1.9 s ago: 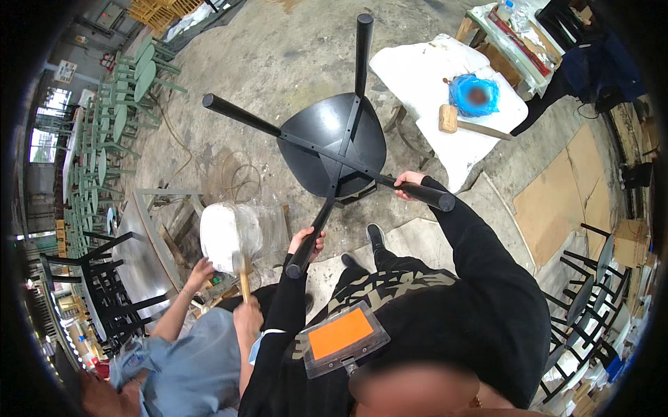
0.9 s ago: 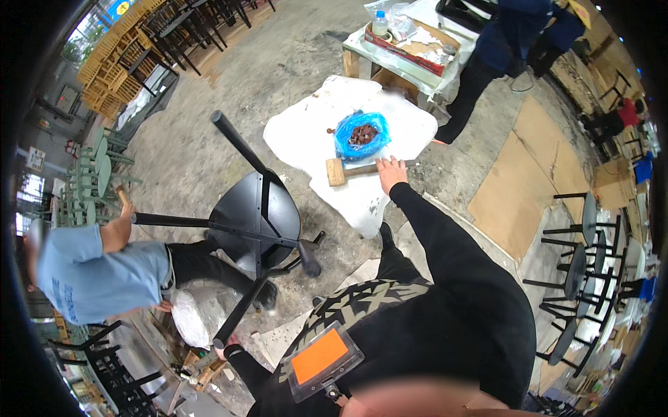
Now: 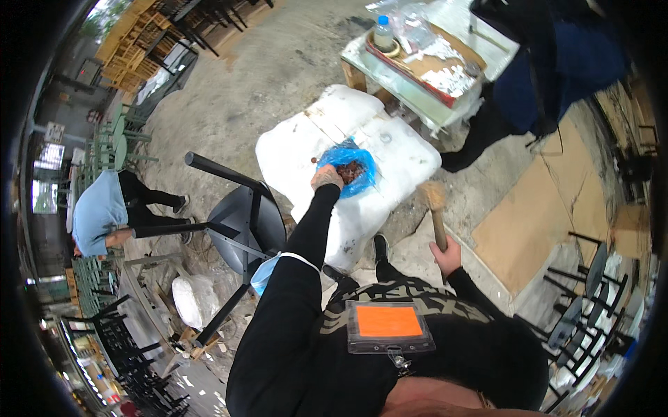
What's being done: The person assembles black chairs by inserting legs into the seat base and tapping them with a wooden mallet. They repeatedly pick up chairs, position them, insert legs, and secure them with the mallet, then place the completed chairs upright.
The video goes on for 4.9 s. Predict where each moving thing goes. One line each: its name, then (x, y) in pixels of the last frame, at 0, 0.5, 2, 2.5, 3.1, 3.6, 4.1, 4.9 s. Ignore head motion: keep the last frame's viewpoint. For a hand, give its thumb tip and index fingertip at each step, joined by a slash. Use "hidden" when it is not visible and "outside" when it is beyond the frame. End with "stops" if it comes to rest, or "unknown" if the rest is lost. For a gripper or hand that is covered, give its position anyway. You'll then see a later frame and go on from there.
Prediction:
wooden mallet: (437, 214) (425, 197) (358, 188) (269, 158) (200, 150) (198, 144) (196, 146) (140, 82)
small brown chair foot glide: hidden (251, 156) (183, 161) (183, 157) (185, 162) (186, 158) (185, 161) (183, 165)
left hand: (339, 175)/(332, 174) (250, 158)/(258, 156) (186, 158)/(191, 158) (188, 155)/(193, 153) (193, 155)/(195, 157) (192, 155)/(195, 158) (224, 150)/(211, 149) (221, 163)/(210, 163)
right hand: (431, 244)/(437, 244) (421, 229)/(426, 230) (370, 227)/(376, 225) (289, 187)/(296, 177) (213, 166)/(224, 156) (211, 164)/(224, 155) (216, 169)/(227, 155) (152, 159)/(158, 147)

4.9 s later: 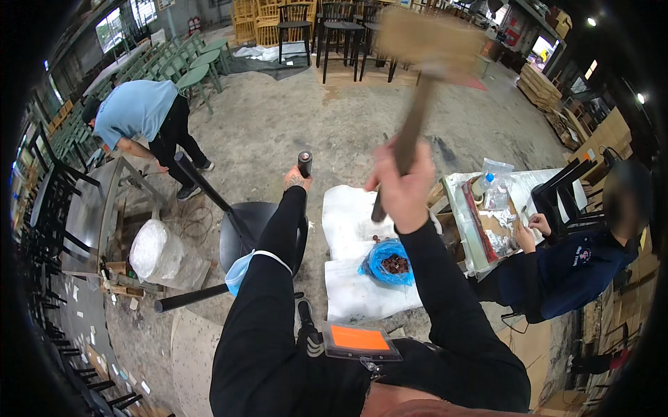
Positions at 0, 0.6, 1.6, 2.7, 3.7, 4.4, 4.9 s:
wooden mallet: (417, 94) (419, 214) (429, 353) (350, 318) (313, 339) (302, 335) (301, 341)
left hand: (311, 176)/(301, 167) (307, 174)/(294, 168) (397, 260)/(394, 260) (261, 321)/(262, 322) (275, 319)/(275, 320) (277, 318)/(278, 319) (289, 317)/(277, 297)
right hand: (381, 151)/(390, 149) (407, 252)/(415, 245) (413, 373)/(416, 375) (349, 355)/(353, 352) (321, 374)/(333, 371) (314, 370)/(330, 368) (312, 376)/(328, 372)

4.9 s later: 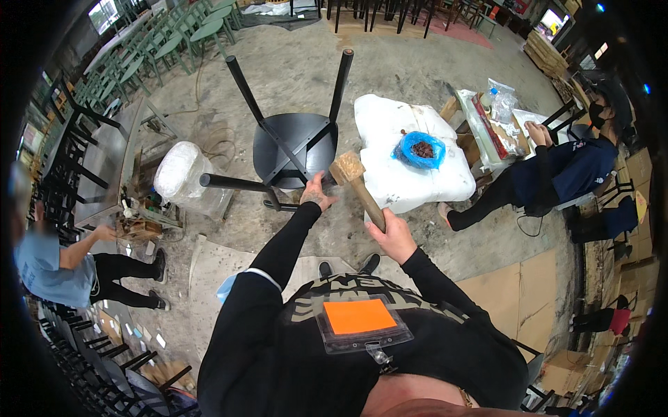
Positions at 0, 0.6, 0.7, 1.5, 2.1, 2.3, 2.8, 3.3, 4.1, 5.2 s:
wooden mallet: (358, 186) (361, 183) (373, 161) (443, 192) (447, 265) (455, 264) (462, 265) (477, 162) (358, 114) (333, 111)
small brown chair foot glide: hidden hidden hidden hidden hidden hidden hidden (371, 89) (224, 51) (229, 52)
left hand: (332, 194)/(322, 174) (338, 193)/(332, 179) (335, 186)/(326, 175) (333, 184)/(324, 172) (413, 150)/(413, 150) (415, 150)/(408, 150) (422, 148)/(418, 152) (342, 98)/(342, 100) (223, 56)/(225, 58) (229, 59)/(231, 61)
right hand: (368, 225)/(383, 222) (377, 213)/(388, 208) (379, 208)/(394, 200) (431, 222)/(436, 221) (449, 282)/(453, 285) (454, 283)/(457, 286) (461, 283)/(465, 286) (473, 185)/(475, 188) (354, 142)/(359, 147) (328, 137)/(332, 141)

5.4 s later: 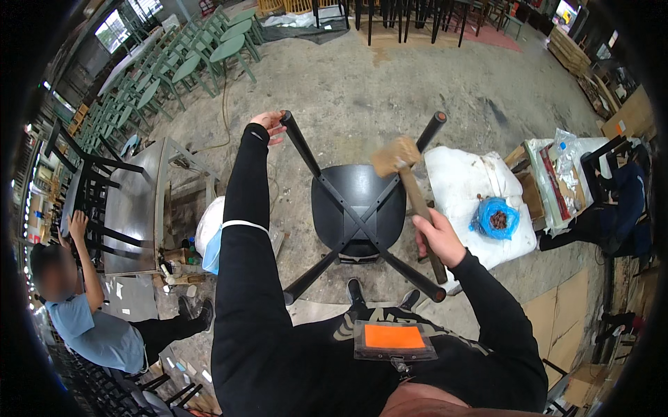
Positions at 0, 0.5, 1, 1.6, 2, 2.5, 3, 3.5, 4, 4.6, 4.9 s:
wooden mallet: (409, 182) (304, 103) (305, 104) (292, 29) (289, 110) (298, 121) (545, 201) (517, 295) (521, 314) (554, 241) (517, 233)
small brown chair foot glide: hidden hidden hidden hidden hidden hidden hidden hidden hidden (534, 254) (504, 277)
left hand: (280, 113)/(284, 113) (282, 114)/(287, 114) (283, 117)/(285, 120) (306, 132)/(293, 128) (303, 131)/(291, 127) (305, 127)/(294, 124) (303, 144)/(292, 144) (489, 212)/(485, 213) (488, 220)/(482, 217) (525, 256)/(532, 254) (495, 284)/(503, 279)
right hand: (415, 220)/(417, 225) (319, 130)/(333, 134) (319, 132)/(332, 140) (291, 95)/(303, 93) (313, 145)/(321, 135) (319, 140)/(326, 134) (511, 222)/(516, 222) (502, 314)/(503, 319) (507, 330)/(507, 334) (539, 265)/(537, 266) (503, 271)/(505, 266)

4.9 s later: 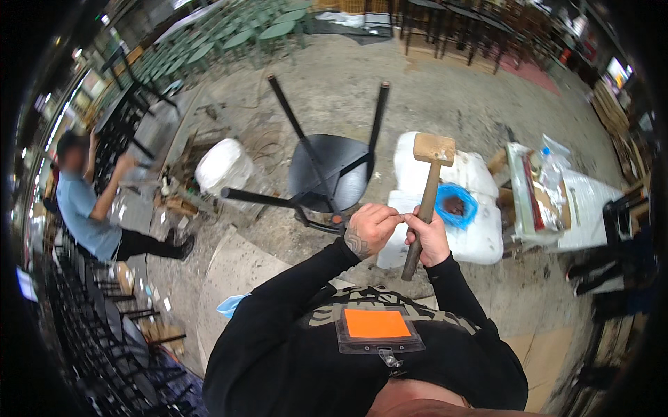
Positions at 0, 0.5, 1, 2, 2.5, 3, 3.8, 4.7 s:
wooden mallet: (430, 179) (287, 169) (277, 196) (247, 190) (231, 192) (227, 189) (184, 163) (239, 174)
small brown chair foot glide: (403, 217) (267, 225) (211, 203) (221, 194) stops
left hand: (394, 224)/(401, 217) (279, 227)/(280, 231) (218, 205)/(223, 205) (228, 194)/(232, 197) (230, 194)/(233, 197) (229, 194)/(233, 199) (264, 197)/(261, 196) (263, 193)/(259, 190)
right hand: (408, 215)/(415, 215) (280, 222)/(291, 216) (275, 240)/(283, 238) (255, 226)/(265, 223) (245, 217)/(261, 217) (242, 216)/(257, 215) (179, 218)/(188, 211) (247, 210)/(257, 198)

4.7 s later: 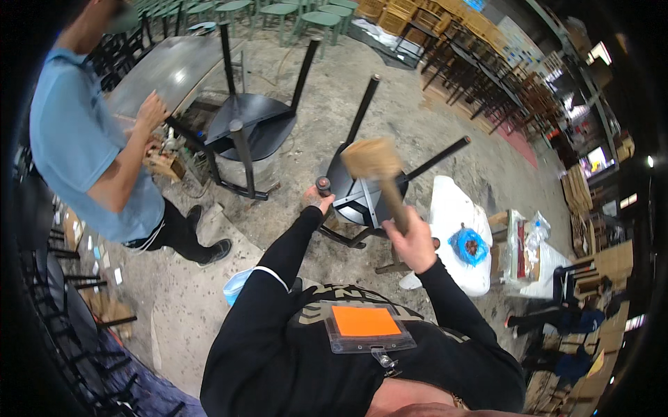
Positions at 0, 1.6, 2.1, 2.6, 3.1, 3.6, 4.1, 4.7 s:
wooden mallet: (383, 182) (450, 246) stops
left hand: (335, 195)/(327, 189) (307, 183)/(311, 194) (330, 188)/(333, 181) (334, 193)/(337, 180) (332, 193)/(337, 185) (328, 189)/(334, 189) (352, 89)/(344, 111) (375, 95)/(381, 109)
right hand: (387, 224)/(401, 216) (438, 245)/(435, 248) (430, 233)/(425, 241) (432, 233)/(429, 239) (432, 234)/(427, 240) (426, 238)/(423, 243) (394, 245)/(387, 253) (375, 259)/(374, 264)

